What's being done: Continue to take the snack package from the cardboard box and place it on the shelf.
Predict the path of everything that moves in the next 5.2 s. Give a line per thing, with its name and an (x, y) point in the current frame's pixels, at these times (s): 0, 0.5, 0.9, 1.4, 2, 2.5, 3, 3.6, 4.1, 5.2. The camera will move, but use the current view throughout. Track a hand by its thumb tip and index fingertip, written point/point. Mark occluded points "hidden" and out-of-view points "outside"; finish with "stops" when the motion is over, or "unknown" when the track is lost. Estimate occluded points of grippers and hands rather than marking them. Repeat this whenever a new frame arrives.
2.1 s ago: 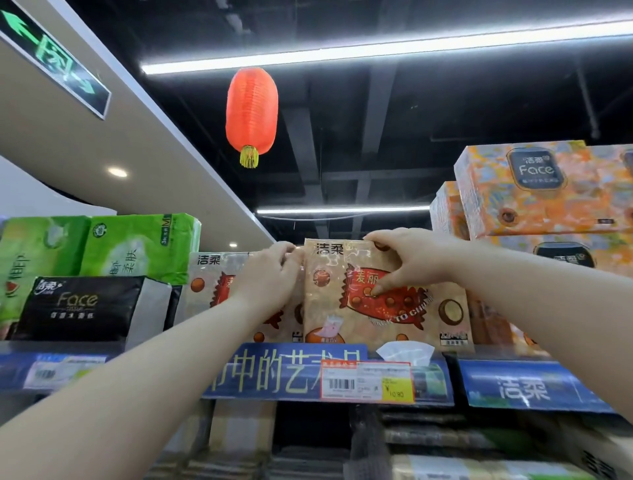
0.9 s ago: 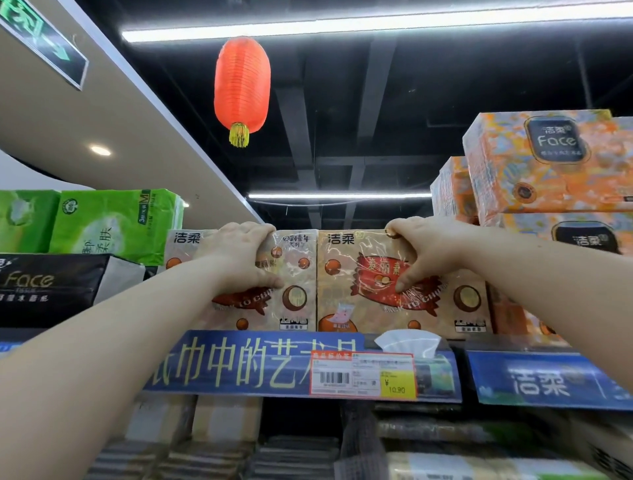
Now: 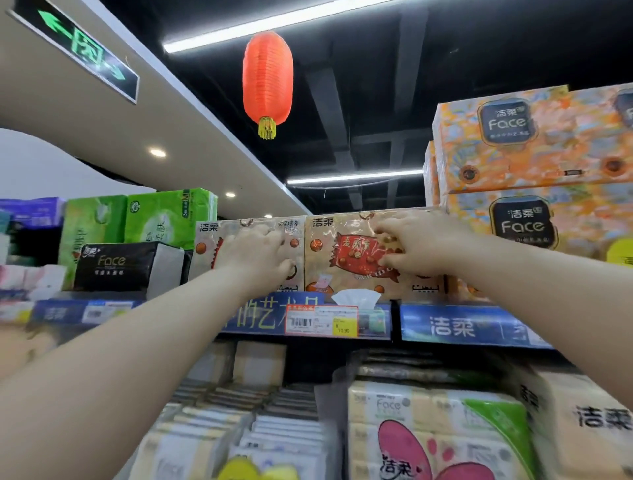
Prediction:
left hand: (293, 253)/(281, 232) (329, 331)/(306, 305) outside unknown
right hand: (371, 258)/(367, 222) (448, 314)/(434, 272) unknown

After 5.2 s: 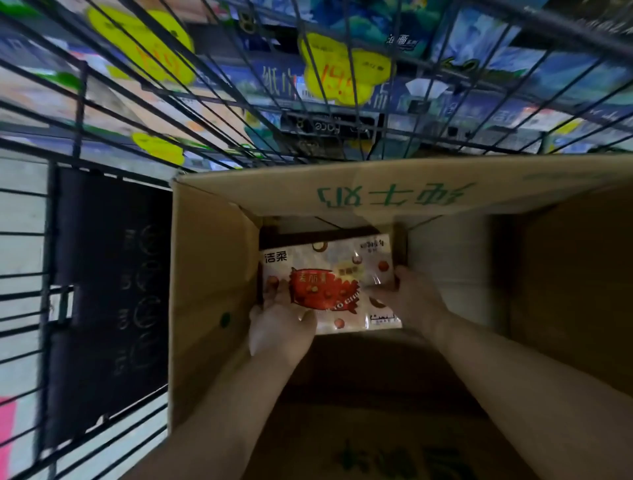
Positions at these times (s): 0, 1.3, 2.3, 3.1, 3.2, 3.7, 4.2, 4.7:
tan tissue pack with red candy print: (329, 284) (374, 306) hidden hidden hidden hidden hidden hidden
left hand: (309, 302)/(282, 269) (335, 317)/(293, 295) unknown
right hand: (362, 289)/(379, 281) (420, 315)/(443, 290) unknown

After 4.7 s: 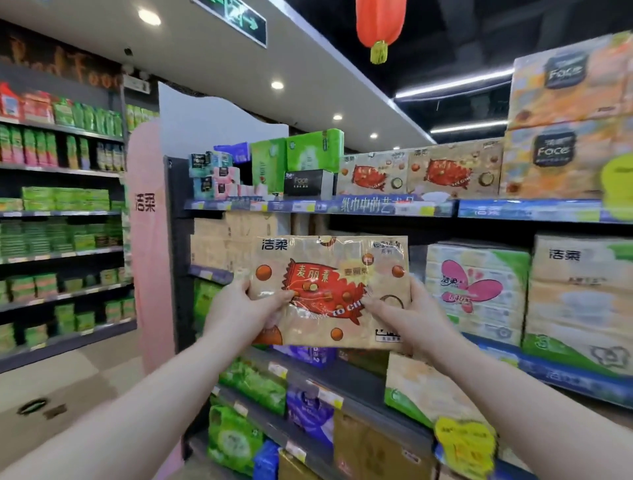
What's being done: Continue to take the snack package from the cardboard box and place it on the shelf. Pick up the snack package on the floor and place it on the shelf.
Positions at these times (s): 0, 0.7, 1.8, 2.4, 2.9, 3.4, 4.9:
tan tissue pack with red candy print: (329, 291) (365, 180) (372, 174) (369, 173) (368, 173) (370, 171) hidden
left hand: (292, 290)/(273, 285) (346, 183)/(325, 173) (356, 180)/(347, 169) (354, 189)/(340, 165) (351, 187)/(341, 163) (352, 185)/(341, 164) (205, 390)/(191, 390)
right hand: (355, 299)/(378, 282) (384, 182)/(398, 170) (382, 180)/(404, 172) (383, 189)/(404, 181) (383, 187)/(398, 185) (385, 181)/(410, 167) (240, 364)/(241, 356)

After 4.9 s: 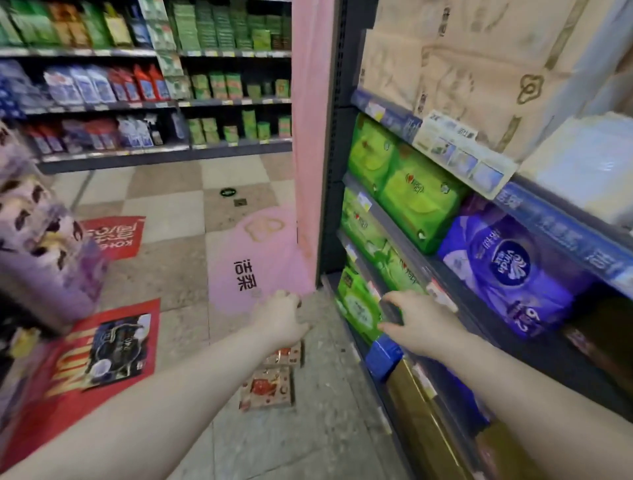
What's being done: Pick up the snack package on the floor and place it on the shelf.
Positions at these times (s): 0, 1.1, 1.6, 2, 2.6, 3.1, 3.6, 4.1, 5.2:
tan tissue pack with red candy print: (266, 388) (266, 388) (266, 388) (266, 388) (263, 389) (262, 361) (261, 313) (287, 311) hidden
left hand: (313, 322)/(297, 306) (242, 329)/(234, 325) (239, 360)/(232, 356) (246, 383)/(234, 380) (252, 388)/(242, 388) (247, 359)/(240, 357) (246, 302)/(240, 298) (272, 294)/(267, 284) unknown
right hand: (374, 320)/(379, 297) (291, 319)/(296, 317) (283, 352)/(289, 352) (280, 377)/(283, 378) (276, 388)/(282, 388) (278, 360)/(286, 359) (279, 317)/(292, 322) (305, 330)/(321, 339) unknown

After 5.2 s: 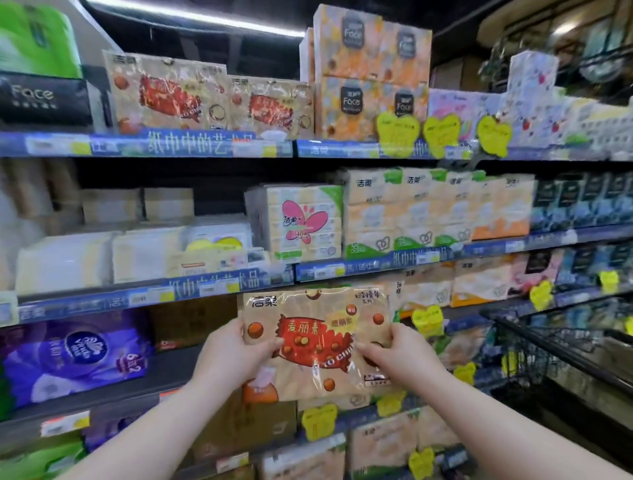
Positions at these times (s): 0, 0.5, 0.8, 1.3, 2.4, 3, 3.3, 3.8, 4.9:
tan tissue pack with red candy print: (316, 341) (295, 190) (286, 124) (283, 77) (282, 102) (281, 103) (281, 104) (293, 100) hidden
left hand: (283, 334)/(266, 320) (266, 183)/(248, 185) (261, 116)/(233, 119) (257, 68)/(233, 53) (254, 94)/(218, 41) (234, 96)/(220, 49) (235, 97)/(219, 51) (206, 105)/(187, 77) outside
right hand: (353, 341)/(372, 337) (325, 193)/(341, 193) (315, 125)/(332, 131) (305, 83)/(318, 80) (302, 108)/(327, 83) (287, 109)/(285, 57) (288, 109)/(289, 56) (252, 102)/(239, 75) outside

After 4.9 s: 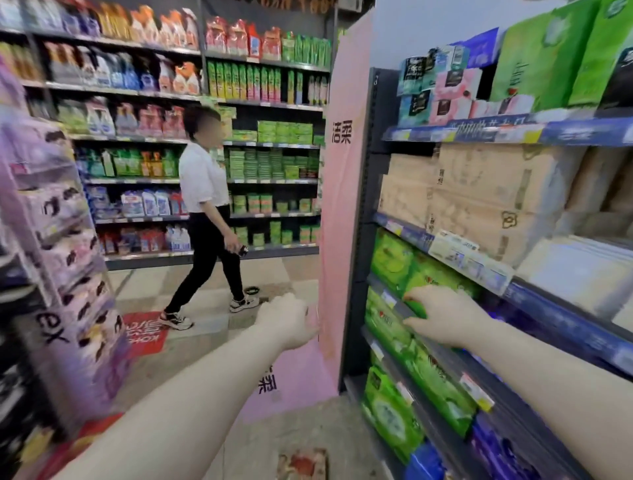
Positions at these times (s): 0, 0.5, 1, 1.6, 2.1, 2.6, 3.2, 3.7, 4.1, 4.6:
tan tissue pack with red candy print: (302, 466) (302, 466) (302, 466) (302, 466) (302, 466) (299, 467) (300, 463) (316, 397) (341, 356) (365, 336)
left hand: (323, 323)/(302, 321) (260, 355)/(252, 350) (260, 351)/(252, 351) (285, 379)/(279, 380) (285, 426)/(278, 424) (285, 458)/(272, 456) (291, 450)/(284, 451) (305, 382)/(298, 382) (329, 336)/(326, 335) (353, 309)/(352, 308)
right hand: (403, 316)/(399, 294) (322, 351)/(327, 339) (315, 349)/(320, 345) (326, 384)/(330, 386) (317, 429)/(322, 431) (312, 464)/(318, 469) (314, 462)/(323, 465) (331, 397)/(344, 397) (353, 358)/(367, 362) (364, 339)/(381, 350)

